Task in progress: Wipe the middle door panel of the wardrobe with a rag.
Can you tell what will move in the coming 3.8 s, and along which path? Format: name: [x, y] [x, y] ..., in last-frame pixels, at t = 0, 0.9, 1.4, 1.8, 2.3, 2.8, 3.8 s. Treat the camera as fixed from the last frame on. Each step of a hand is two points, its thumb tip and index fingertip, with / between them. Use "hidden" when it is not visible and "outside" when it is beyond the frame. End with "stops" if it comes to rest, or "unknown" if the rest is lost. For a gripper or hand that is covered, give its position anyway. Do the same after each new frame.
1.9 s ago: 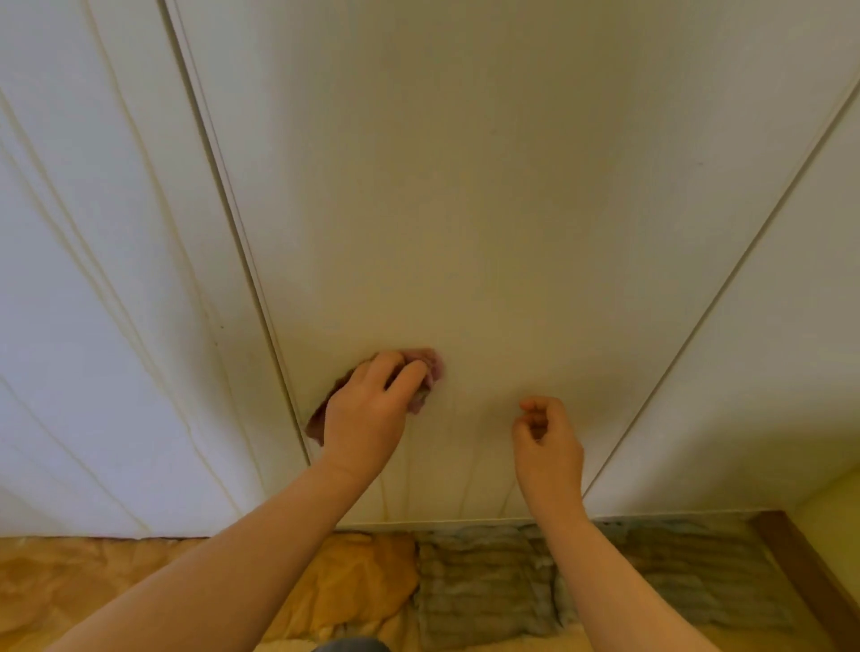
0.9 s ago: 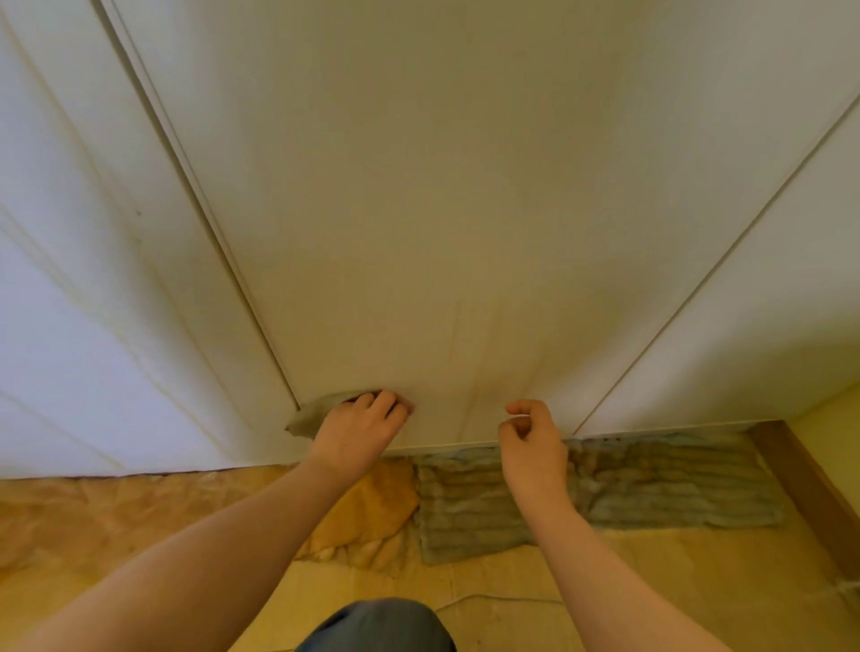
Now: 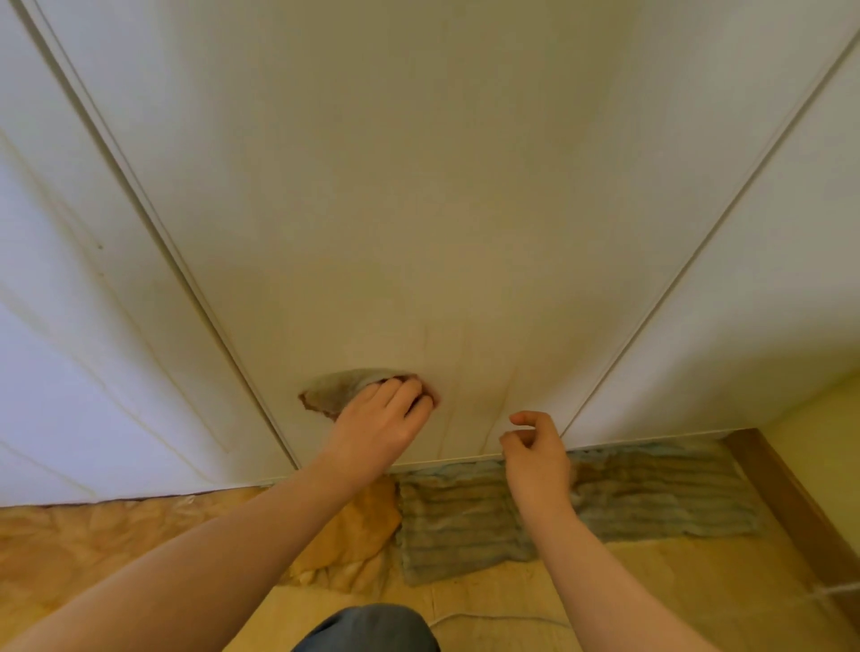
pink and gray rag: [356, 387] [426, 350] [438, 345] [493, 317] [500, 333] [469, 404] [441, 432]
left hand: [406, 403]/[418, 399] [459, 378]/[489, 361] [462, 390]/[493, 358] [516, 363]/[545, 335] [505, 389]/[531, 366] [468, 436]/[495, 405] [439, 462]/[439, 459]
right hand: [510, 432]/[507, 416] [560, 427]/[558, 411] [575, 444]/[574, 428] [587, 444]/[586, 428] [605, 457]/[601, 441] [568, 462]/[569, 448] [573, 486]/[586, 475]

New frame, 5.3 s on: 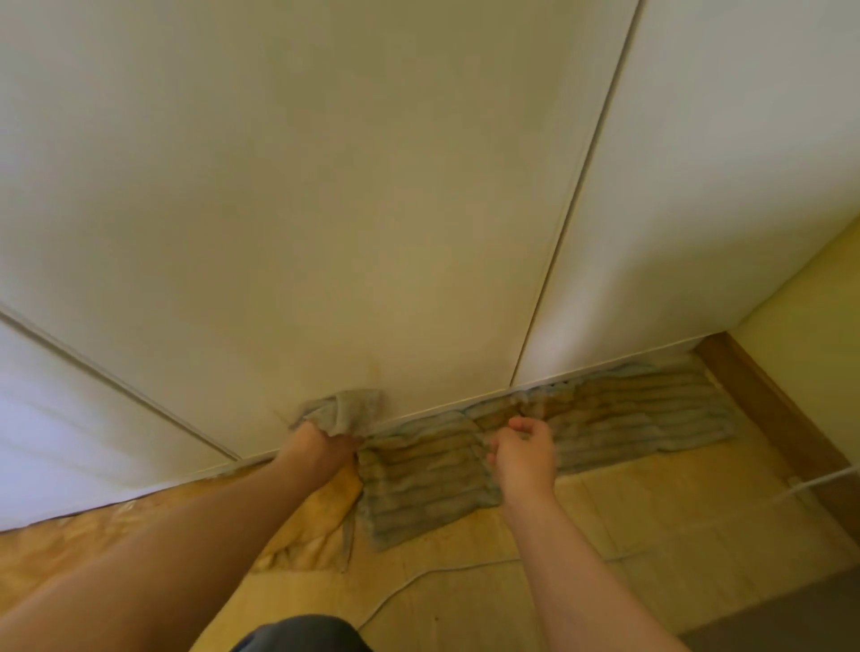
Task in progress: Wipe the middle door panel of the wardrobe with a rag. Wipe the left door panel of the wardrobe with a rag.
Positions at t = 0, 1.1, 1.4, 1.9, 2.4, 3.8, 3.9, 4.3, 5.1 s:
pink and gray rag: [343, 411] [310, 400] [301, 378] [284, 409] [316, 420] [461, 390] [469, 389] [384, 408] [468, 237]
left hand: [361, 489]/[362, 449] [330, 441]/[364, 394] [319, 418]/[338, 388] [301, 445]/[291, 410] [327, 414]/[322, 367] unknown
right hand: [500, 435]/[502, 421] [458, 435]/[457, 425] [443, 431]/[443, 419] [437, 441]/[436, 430] [420, 455]/[419, 446] unknown

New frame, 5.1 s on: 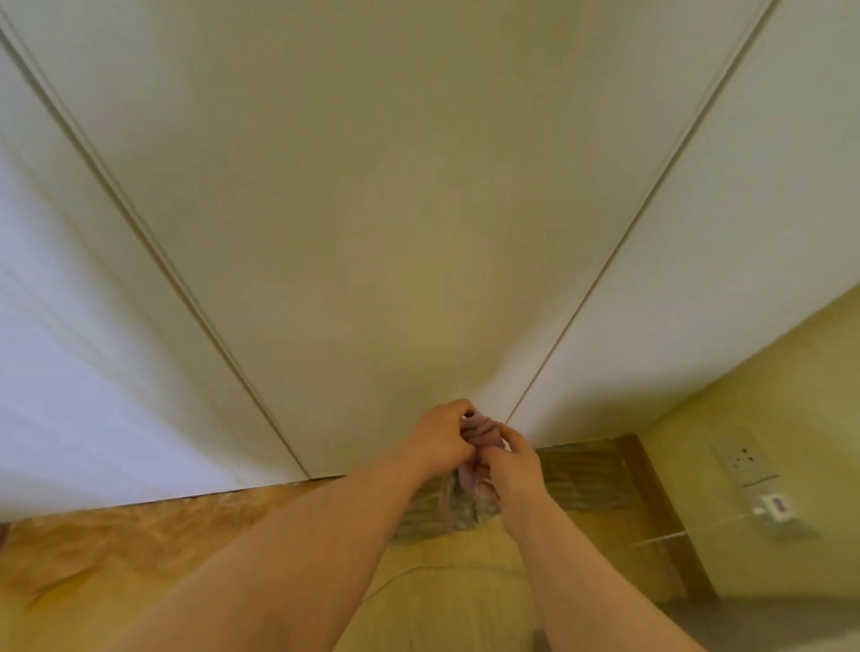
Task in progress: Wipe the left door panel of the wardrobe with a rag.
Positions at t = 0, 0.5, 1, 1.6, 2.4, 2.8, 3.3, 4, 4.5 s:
pink and gray rag: [477, 444] outside hidden hidden hidden hidden hidden hidden hidden
left hand: [473, 447]/[478, 427] outside unknown
right hand: [483, 458]/[480, 424] outside unknown

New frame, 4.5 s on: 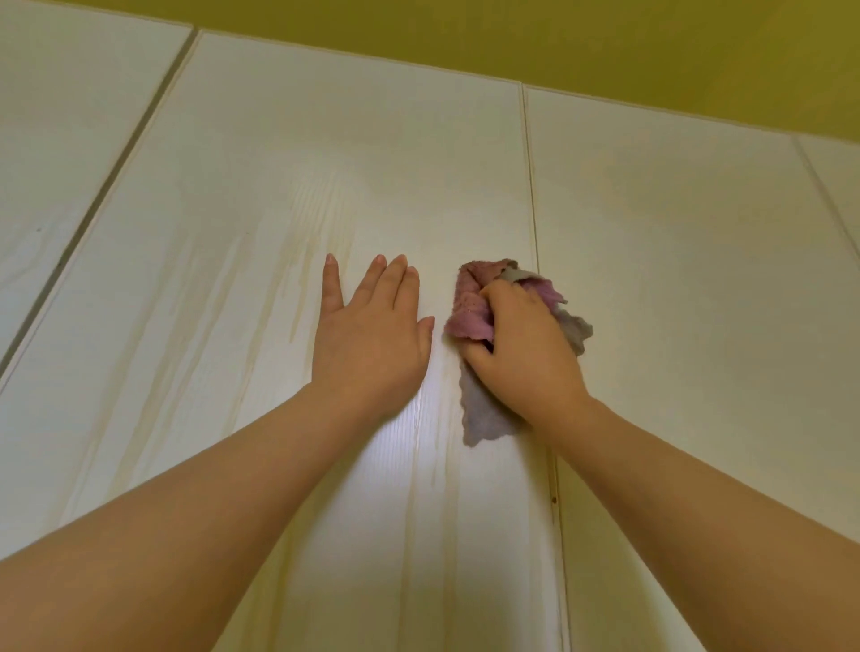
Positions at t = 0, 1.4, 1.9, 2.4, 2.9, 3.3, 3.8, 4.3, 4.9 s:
pink and gray rag: [508, 336] [530, 351] [480, 359] [331, 299] [362, 269] [360, 249] [341, 232] [266, 235] [223, 261]
left hand: [426, 301]/[409, 245] [432, 309]/[408, 257] [407, 300]/[399, 238] [192, 257]/[191, 199] [134, 276]/[156, 198] [138, 274]/[163, 201] [129, 277]/[159, 202] [130, 275]/[149, 194] [127, 278]/[142, 220]
right hand: [457, 318]/[476, 316] [506, 326]/[495, 322] [438, 331]/[427, 321] [304, 273]/[292, 277] [347, 243]/[338, 242] [337, 226]/[344, 215] [306, 201]/[323, 187] [225, 206]/[234, 190] [166, 230]/[184, 231]

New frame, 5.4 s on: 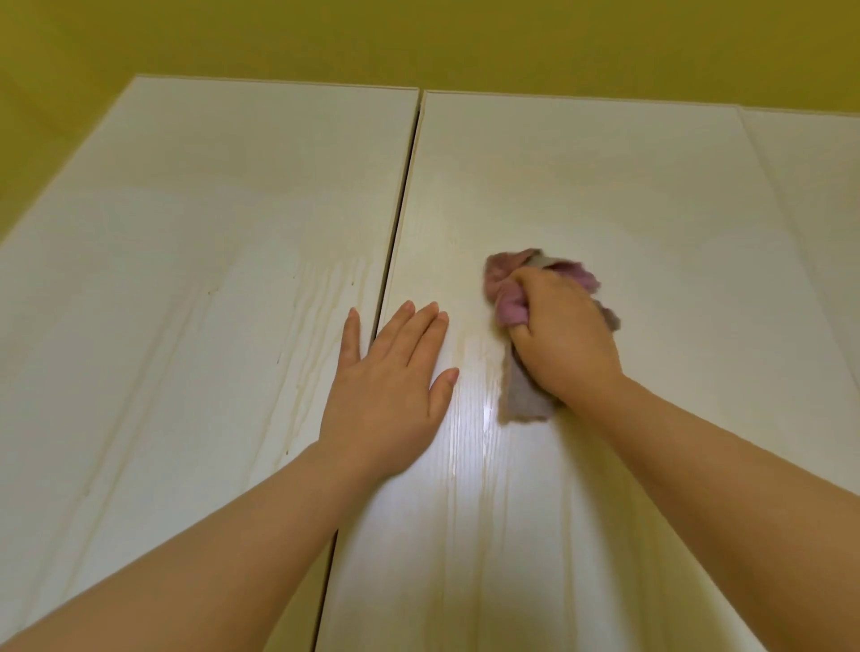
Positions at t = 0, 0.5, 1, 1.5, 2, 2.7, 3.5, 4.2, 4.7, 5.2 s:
pink and gray rag: [542, 320] [499, 375] [496, 384] [529, 361] [517, 374] [601, 357] [655, 425] [794, 415] outside outside
left hand: [452, 361]/[440, 300] [384, 375]/[401, 318] [395, 386]/[403, 344] [398, 377]/[398, 344] [422, 363]/[430, 328] [470, 331]/[480, 279] [526, 362]/[550, 304] [618, 376]/[635, 329] [676, 413]/[683, 361] [728, 426]/[700, 384]
right hand: [510, 302]/[504, 301] [467, 368]/[464, 372] [466, 373]/[462, 378] [501, 344]/[489, 349] [480, 355]/[470, 358] [573, 331]/[556, 334] [619, 405]/[602, 415] [777, 381]/[759, 394] outside outside

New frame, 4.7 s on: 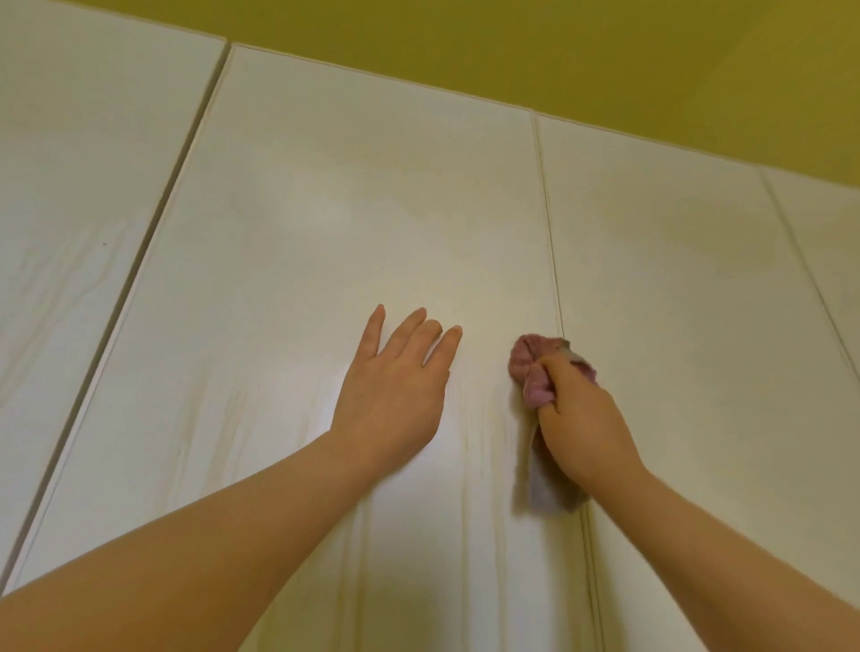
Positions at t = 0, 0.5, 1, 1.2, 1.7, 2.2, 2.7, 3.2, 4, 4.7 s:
pink and gray rag: [548, 406] [563, 467] [572, 492] [561, 440] [506, 505] [455, 451] [427, 392] [324, 423] [269, 307] [242, 332]
left hand: [422, 375]/[437, 331] [453, 384]/[451, 350] [449, 427]/[447, 384] [450, 430]/[447, 384] [430, 425]/[426, 380] [374, 410]/[371, 366] [289, 384]/[296, 343] [183, 399]/[211, 378] [130, 388]/[145, 355] [111, 394]/[123, 335]
right hand: [548, 382]/[533, 397] [547, 437]/[537, 453] [555, 485]/[535, 485] [543, 429]/[529, 433] [487, 498]/[468, 496] [438, 434]/[427, 454] [407, 380]/[386, 393] [293, 419]/[283, 425] [236, 280]/[222, 255] [200, 307]/[193, 291]

